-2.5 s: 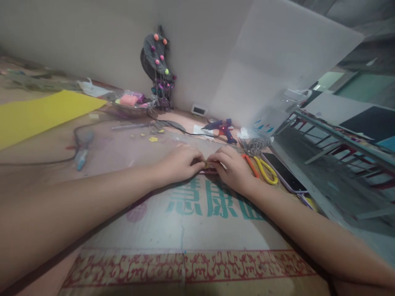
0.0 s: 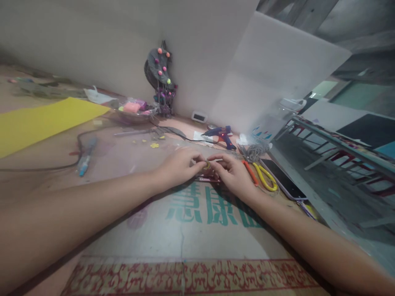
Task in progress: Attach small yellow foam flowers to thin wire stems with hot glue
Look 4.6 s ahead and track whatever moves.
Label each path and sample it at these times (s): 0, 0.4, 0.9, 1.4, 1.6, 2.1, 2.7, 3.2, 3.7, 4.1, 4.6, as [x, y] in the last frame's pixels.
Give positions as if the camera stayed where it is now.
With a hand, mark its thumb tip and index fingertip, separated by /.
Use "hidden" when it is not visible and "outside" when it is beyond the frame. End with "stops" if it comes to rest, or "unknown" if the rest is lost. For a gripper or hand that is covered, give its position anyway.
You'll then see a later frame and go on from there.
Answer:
left hand: [205, 164]/[204, 168] [206, 165]/[204, 169] [207, 162]/[204, 165] [205, 160]/[204, 164] [205, 159]/[202, 163] [204, 158]/[202, 162] [205, 160]/[204, 163] [199, 150]/[198, 156] [205, 156]/[202, 163] [205, 160]/[202, 165] [205, 163]/[203, 168]
right hand: [211, 163]/[208, 161] [208, 163]/[210, 165] [209, 163]/[210, 166] [216, 156]/[209, 160] [235, 146]/[226, 146] [218, 157]/[215, 159] [209, 163]/[206, 166] [211, 162]/[208, 165] [211, 162]/[209, 165] [213, 158]/[209, 166] [209, 162]/[207, 167]

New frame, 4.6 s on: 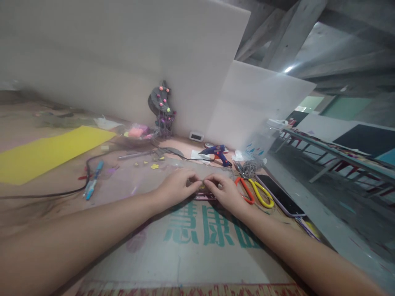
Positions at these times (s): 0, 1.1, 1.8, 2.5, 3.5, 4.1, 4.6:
left hand: [201, 182]/[199, 186] [201, 182]/[200, 187] [200, 177]/[197, 183] [201, 180]/[199, 183] [201, 181]/[199, 183] [203, 180]/[203, 179] [201, 180]/[203, 180]
right hand: [205, 181]/[203, 186] [211, 177]/[205, 177] [205, 184]/[204, 186] [206, 183]/[205, 186] [206, 183]/[204, 183] [207, 180]/[206, 182] [207, 179]/[206, 180]

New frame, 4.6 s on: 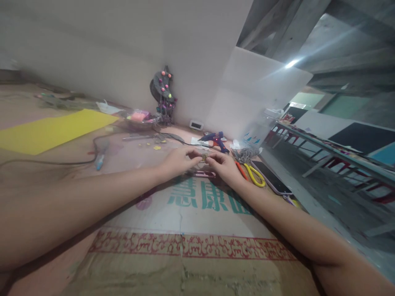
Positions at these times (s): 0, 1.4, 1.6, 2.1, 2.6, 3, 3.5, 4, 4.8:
right hand: [206, 159]/[205, 161] [205, 160]/[204, 161] [206, 159]/[204, 161] [203, 165]/[202, 167] [209, 156]/[208, 152] [209, 154]/[205, 152] [226, 148]/[229, 158] [207, 160]/[207, 166] [220, 147]/[222, 141]

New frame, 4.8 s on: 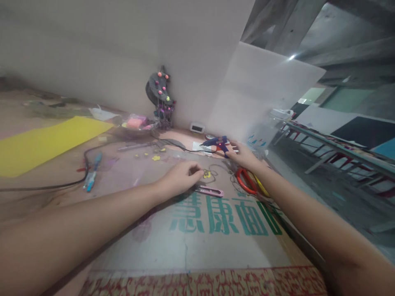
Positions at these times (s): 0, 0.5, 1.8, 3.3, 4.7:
blue hot glue gun: [219, 145] [223, 139] [236, 181] [234, 181] [247, 166]
right hand: [224, 153]/[226, 145] [219, 147]/[220, 148] [225, 185]/[232, 186] [224, 185]/[230, 187] [236, 171]/[239, 164]

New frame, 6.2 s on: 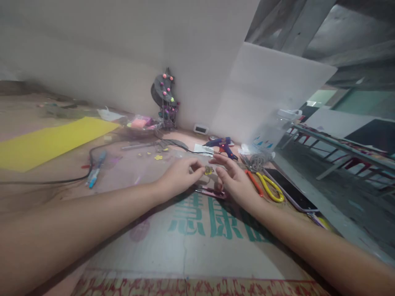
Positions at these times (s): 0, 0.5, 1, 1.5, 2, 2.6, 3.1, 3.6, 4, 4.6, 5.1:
left hand: [206, 169]/[203, 175] [206, 169]/[204, 174] [208, 172]/[203, 177] [207, 169]/[203, 174] [208, 171]/[204, 176] [207, 170]/[203, 175] [210, 174]/[205, 178] [207, 164]/[206, 167] [202, 161]/[200, 168] [207, 172]/[206, 174] [207, 169]/[208, 173]
right hand: [217, 167]/[213, 155] [210, 175]/[210, 180] [210, 175]/[211, 179] [217, 175]/[211, 171] [215, 176]/[210, 172] [215, 178]/[211, 170] [212, 175]/[208, 177] stops

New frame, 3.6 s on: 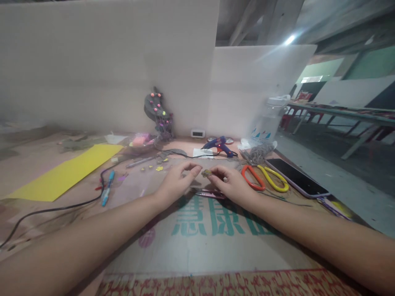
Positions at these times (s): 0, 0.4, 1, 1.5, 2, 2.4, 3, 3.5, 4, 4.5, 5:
left hand: [200, 167]/[202, 170] [196, 165]/[196, 172] [202, 174]/[202, 177] [201, 172]/[204, 176] [191, 165]/[194, 174] [200, 170]/[201, 175] [194, 168]/[195, 180] [199, 170]/[197, 175] [202, 173]/[202, 176] [201, 172]/[202, 178] [195, 174]/[196, 174]

